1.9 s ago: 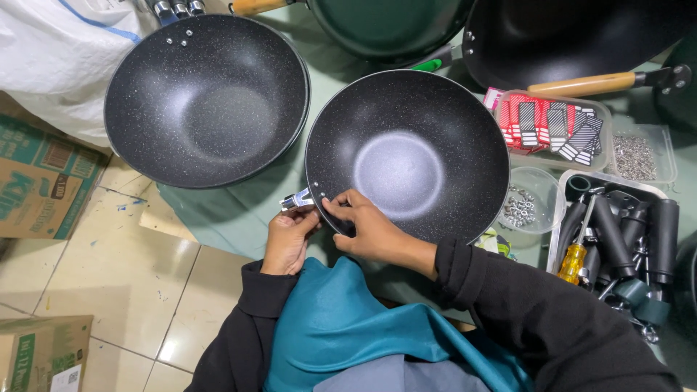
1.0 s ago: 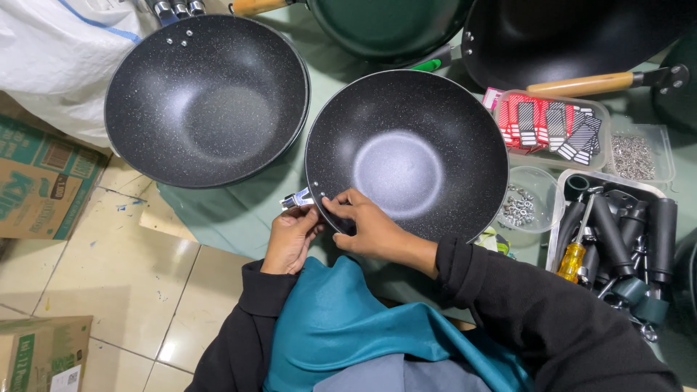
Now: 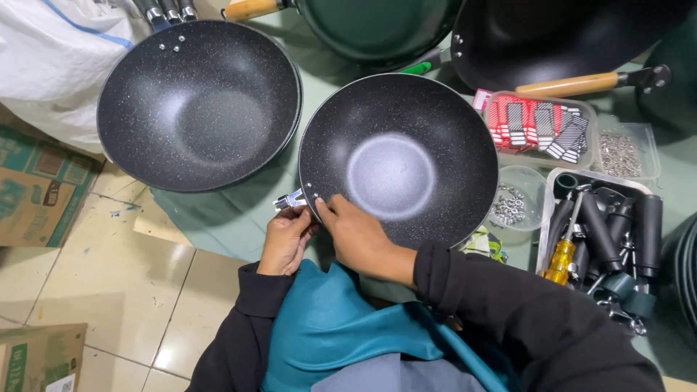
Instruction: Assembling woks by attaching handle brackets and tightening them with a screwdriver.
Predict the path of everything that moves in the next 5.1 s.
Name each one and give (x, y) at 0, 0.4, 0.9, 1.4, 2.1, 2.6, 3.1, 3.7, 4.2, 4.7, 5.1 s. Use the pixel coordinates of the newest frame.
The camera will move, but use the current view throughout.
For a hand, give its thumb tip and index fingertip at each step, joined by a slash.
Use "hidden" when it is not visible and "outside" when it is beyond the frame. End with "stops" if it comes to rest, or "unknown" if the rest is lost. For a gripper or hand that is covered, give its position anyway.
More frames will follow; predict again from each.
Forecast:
green wok with speckled black interior and metal bracket: (399, 166) (398, 167) (438, 111) (465, 126) (484, 132) (474, 131) (443, 139) (432, 140) stops
left hand: (313, 207)/(309, 204) (319, 194)/(312, 197) (489, 82)/(483, 78) (554, 106)/(552, 100) (571, 127)/(571, 120) (567, 135)/(566, 123) (526, 167)/(529, 156) (517, 167)/(519, 163) stops
right hand: (337, 234)/(319, 204) (345, 225)/(321, 190) (457, 140)/(460, 103) (522, 145)/(521, 120) (558, 140)/(558, 132) (546, 149)/(545, 138) (505, 183)/(508, 172) (493, 182)/(495, 172) (492, 187)/(493, 176) (493, 182)/(495, 172) (488, 186)/(489, 176)

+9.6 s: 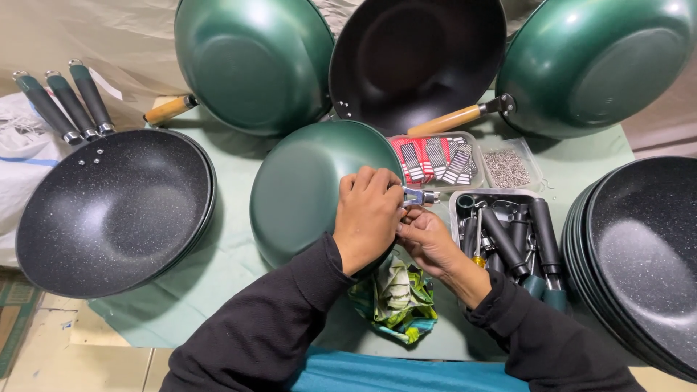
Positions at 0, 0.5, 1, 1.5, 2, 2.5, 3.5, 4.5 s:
green wok with speckled black interior and metal bracket: (327, 200) (327, 200) (327, 201) (325, 201) (325, 200) (325, 201) (326, 200) (293, 253)
left hand: (402, 209)/(394, 205) (399, 210)/(396, 207) (401, 213)/(394, 204) (401, 213)/(393, 206) (400, 209)/(394, 204) (397, 209)/(394, 206) (337, 184)/(335, 176) (177, 229)/(228, 233)
right hand: (394, 224)/(396, 215) (394, 224)/(395, 214) (396, 223)/(397, 216) (392, 227)/(393, 216) (392, 226)/(392, 216) (391, 225)/(392, 214) (391, 225)/(397, 215) (395, 249)/(380, 263)

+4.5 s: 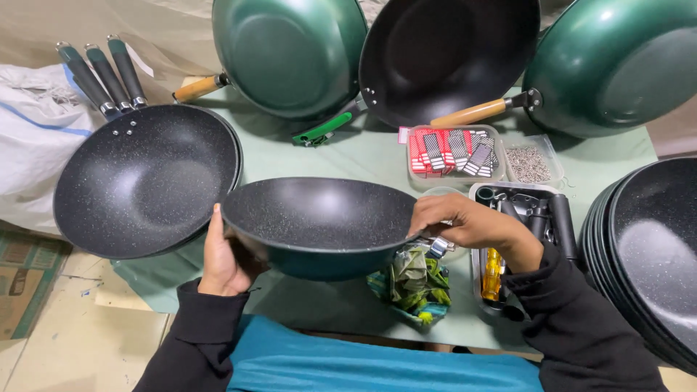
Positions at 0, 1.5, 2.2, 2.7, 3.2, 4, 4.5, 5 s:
yellow-handled screwdriver: (492, 261) (492, 261) (496, 262) (420, 224) (355, 229) (361, 228) stops
left hand: (214, 197)/(258, 205) (383, 246)/(387, 223) (464, 265)/(468, 250) (432, 247)/(435, 197) (357, 236)/(360, 228) (365, 231)/(366, 228) stops
right hand: (418, 230)/(404, 241) (496, 210)/(490, 206) (487, 240)/(502, 213) (427, 212)/(455, 161) (430, 220)/(431, 218) (422, 215)/(423, 219) (422, 215)/(422, 217) (423, 211)/(421, 214)

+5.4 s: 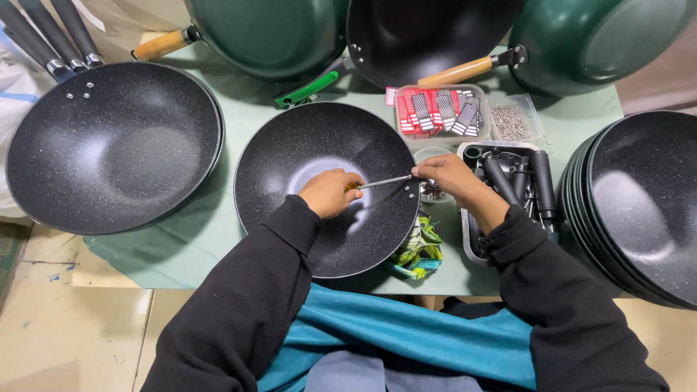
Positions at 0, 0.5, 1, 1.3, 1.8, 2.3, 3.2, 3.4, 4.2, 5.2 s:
left hand: (360, 193)/(361, 186) (352, 197)/(348, 187) (347, 195)/(342, 189) (348, 195)/(345, 185) (346, 196)/(342, 182) (343, 198)/(339, 186) (341, 194)/(343, 179) (345, 195)/(344, 180) (339, 192)/(335, 182) (338, 191)/(337, 179)

